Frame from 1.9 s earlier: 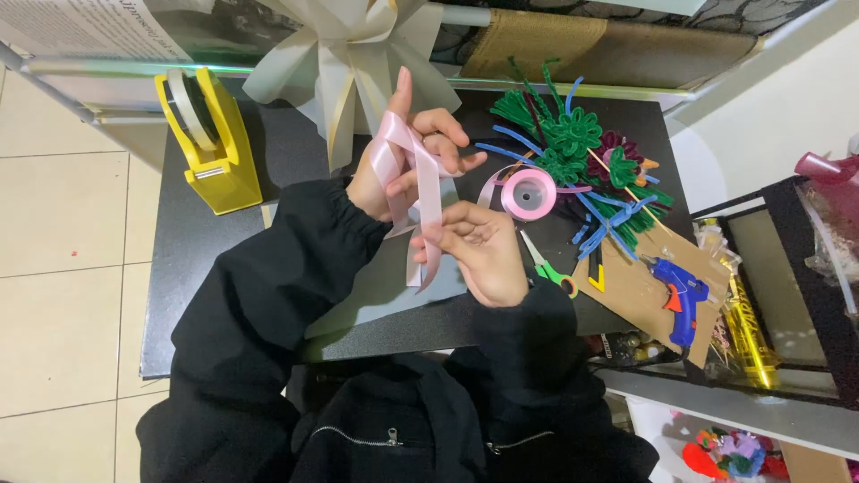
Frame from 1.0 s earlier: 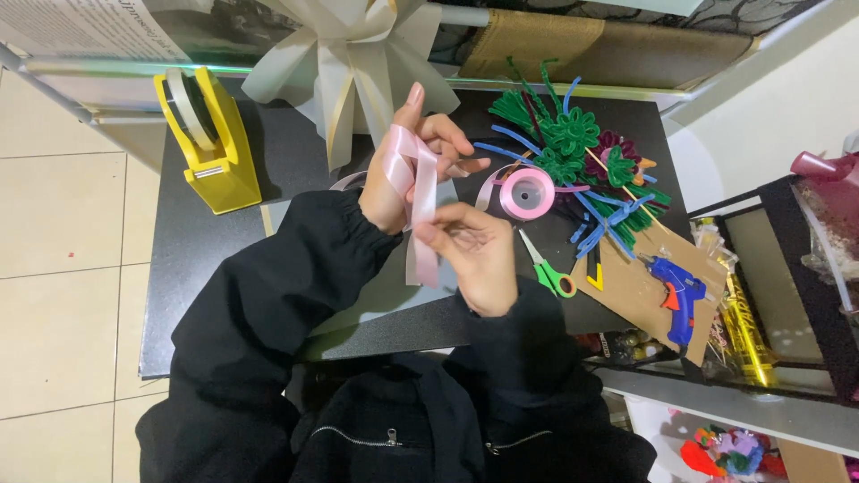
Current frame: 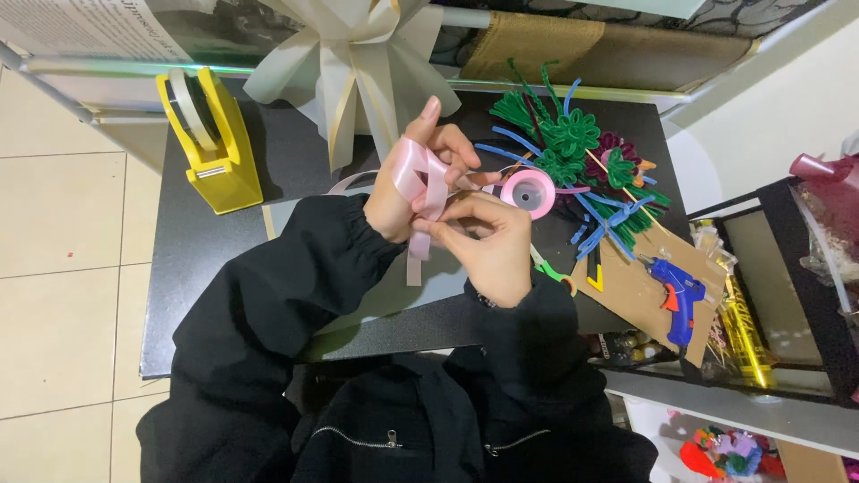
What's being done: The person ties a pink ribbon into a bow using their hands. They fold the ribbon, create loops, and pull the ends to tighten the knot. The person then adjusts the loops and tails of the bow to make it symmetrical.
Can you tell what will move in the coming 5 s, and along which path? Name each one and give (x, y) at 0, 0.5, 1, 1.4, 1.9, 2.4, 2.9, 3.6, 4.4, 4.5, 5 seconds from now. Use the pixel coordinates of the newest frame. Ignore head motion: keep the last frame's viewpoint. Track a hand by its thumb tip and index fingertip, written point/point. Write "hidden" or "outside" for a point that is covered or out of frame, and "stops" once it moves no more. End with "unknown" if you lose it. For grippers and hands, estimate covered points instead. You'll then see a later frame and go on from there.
left hand: (428, 112)/(480, 164) (433, 101)/(468, 140) (464, 125)/(480, 155) (431, 107)/(473, 157) (436, 114)/(467, 158) (429, 111)/(467, 155) (435, 107)/(470, 150) (434, 102)/(464, 143) (437, 106)/(476, 145) (438, 109)/(472, 144) (420, 104)/(454, 139)
right hand: (416, 226)/(430, 223) (417, 197)/(426, 205) (415, 199)/(427, 214) (399, 222)/(415, 224) (414, 222)/(422, 209) (411, 226)/(422, 215) (427, 200)/(432, 213) (419, 210)/(472, 195) (473, 183)/(476, 178) (475, 173)/(475, 173) (464, 191)/(464, 193)

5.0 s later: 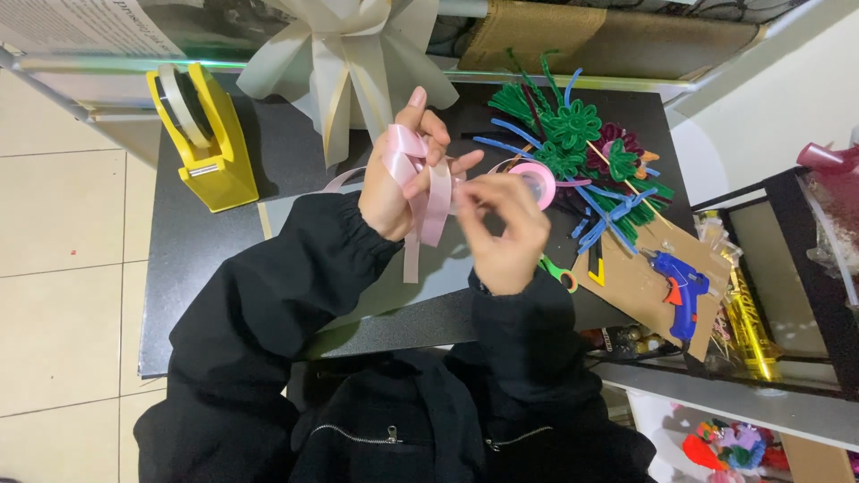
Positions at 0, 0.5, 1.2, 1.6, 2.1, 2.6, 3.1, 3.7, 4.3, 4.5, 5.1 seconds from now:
pink satin ribbon: (423, 177) (423, 180) (422, 181) (417, 174) (418, 182) (423, 183) (439, 182) (450, 192) (445, 222) (446, 216) (453, 211)
left hand: (413, 100)/(449, 136) (434, 108)/(463, 146) (431, 113)/(458, 152) (428, 97)/(452, 151) (429, 114)/(465, 160) (435, 115)/(469, 161) (449, 129)/(489, 177) (452, 131)/(494, 170) (454, 170)/(505, 197) (455, 163)/(509, 204) (469, 161)/(509, 174)
right hand: (459, 188)/(460, 191) (454, 200)/(465, 199) (454, 204)/(459, 197) (432, 221)/(460, 205) (405, 227)/(433, 222) (421, 200)/(443, 193) (442, 192)/(478, 188) (442, 210)/(477, 194) (467, 218)/(467, 218) (480, 214)/(460, 213) (474, 190)/(481, 193)

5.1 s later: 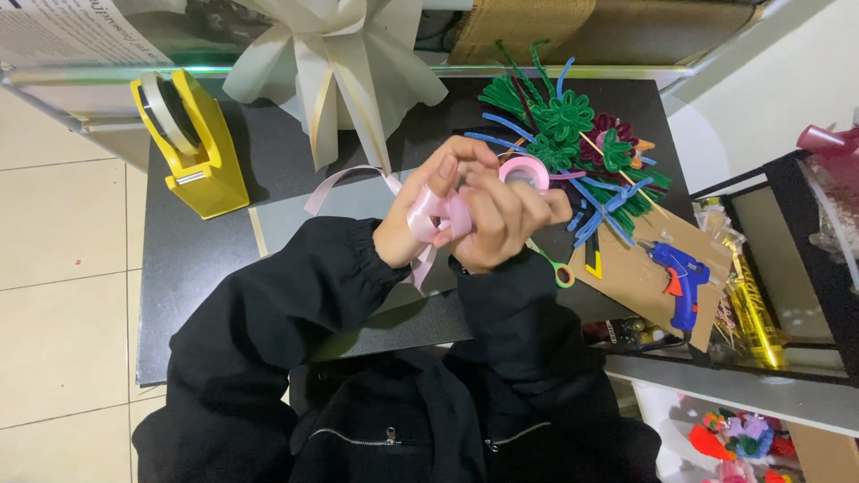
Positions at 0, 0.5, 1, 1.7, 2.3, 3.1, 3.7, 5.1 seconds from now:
pink satin ribbon: (435, 209) (439, 191) (441, 187) (442, 179) (436, 177) (450, 186) (453, 195) (444, 186)
left hand: (450, 157)/(492, 169) (442, 143)/(479, 132) (441, 138)/(477, 124) (448, 134)/(484, 139) (448, 139)/(475, 166) (463, 150)/(477, 163) (467, 153)/(486, 165) (452, 126)/(476, 142)
right hand: (454, 187)/(462, 190) (428, 178)/(464, 163) (423, 186)/(467, 169) (451, 155)/(480, 130) (466, 154)/(478, 138) (511, 183)/(485, 173) (450, 213)/(461, 185) (474, 194)/(480, 189)

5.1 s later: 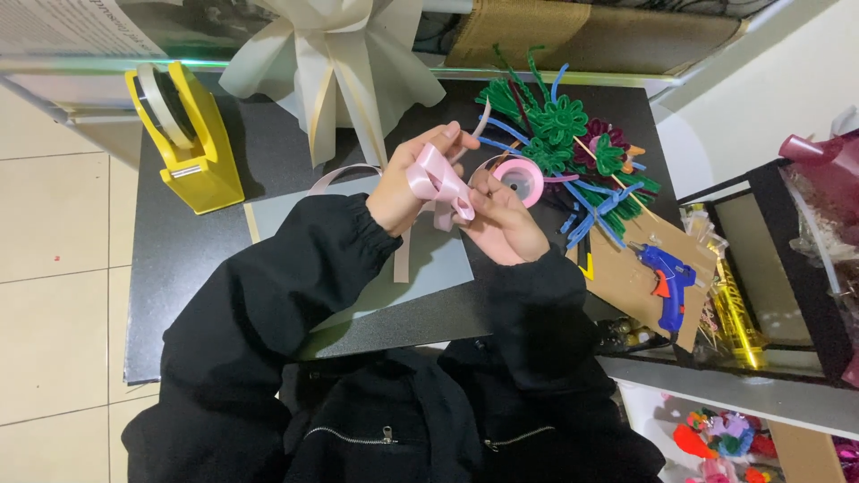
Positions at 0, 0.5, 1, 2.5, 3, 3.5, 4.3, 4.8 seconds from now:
pink satin ribbon: (444, 185) (440, 188) (433, 181) (430, 169) (434, 176) (437, 182) (436, 176) (432, 175)
left hand: (455, 127)/(477, 142) (451, 126)/(504, 156) (429, 115)/(486, 143) (419, 107)/(465, 132) (433, 114)/(471, 146) (457, 136)/(492, 152) (456, 132)/(495, 160) (428, 109)/(479, 135)
right hand: (473, 194)/(479, 190) (458, 190)/(463, 175) (435, 240)/(439, 225) (478, 225)/(476, 223) (460, 224)/(469, 208) (484, 212)/(492, 187) (480, 170)/(478, 172) (491, 196)/(476, 207)

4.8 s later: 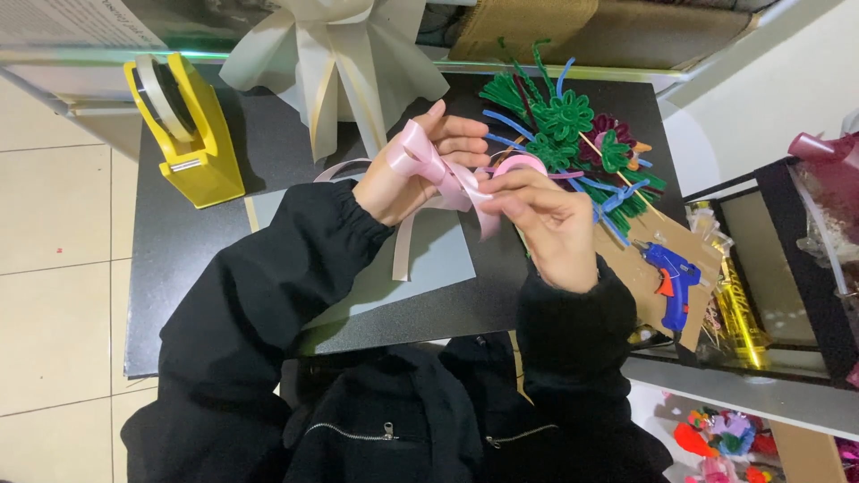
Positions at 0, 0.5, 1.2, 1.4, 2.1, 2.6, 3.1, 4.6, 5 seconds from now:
left hand: (434, 104)/(485, 131) (440, 107)/(488, 138) (445, 110)/(480, 140) (456, 119)/(492, 155) (460, 122)/(495, 148) (449, 110)/(474, 141) (433, 110)/(484, 153) (443, 118)/(498, 151) (428, 107)/(481, 142)
right hand: (498, 194)/(482, 204) (456, 228)/(483, 204) (438, 249)/(430, 238) (476, 230)/(469, 230) (536, 146)/(551, 147) (443, 238)/(430, 252) (414, 255)/(411, 281) (506, 186)/(515, 179) (436, 250)/(431, 237)

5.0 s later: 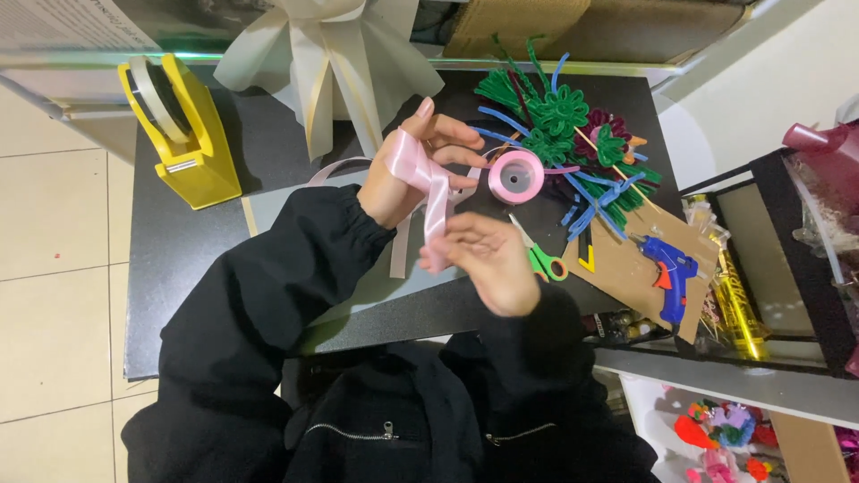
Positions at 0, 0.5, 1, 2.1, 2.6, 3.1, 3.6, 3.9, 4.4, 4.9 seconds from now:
pink satin ribbon: (429, 178) (430, 180) (434, 179) (424, 193) (427, 187) (420, 182) (425, 190) (430, 193) (438, 195) (433, 177)
left hand: (422, 104)/(476, 138) (422, 108)/(473, 138) (433, 109)/(486, 146) (418, 111)/(471, 144) (421, 109)/(464, 144) (425, 113)/(463, 143) (441, 122)/(475, 160) (453, 133)/(484, 169) (467, 149)/(508, 194) (459, 137)/(494, 175)
right hand: (433, 246)/(428, 233) (419, 224)/(415, 227) (484, 205)/(491, 200) (412, 247)/(413, 250) (417, 273)/(426, 238) (404, 273)/(401, 272) (525, 215)/(475, 224) (491, 197)/(475, 212) (559, 145)/(532, 156) (592, 144)/(533, 165)

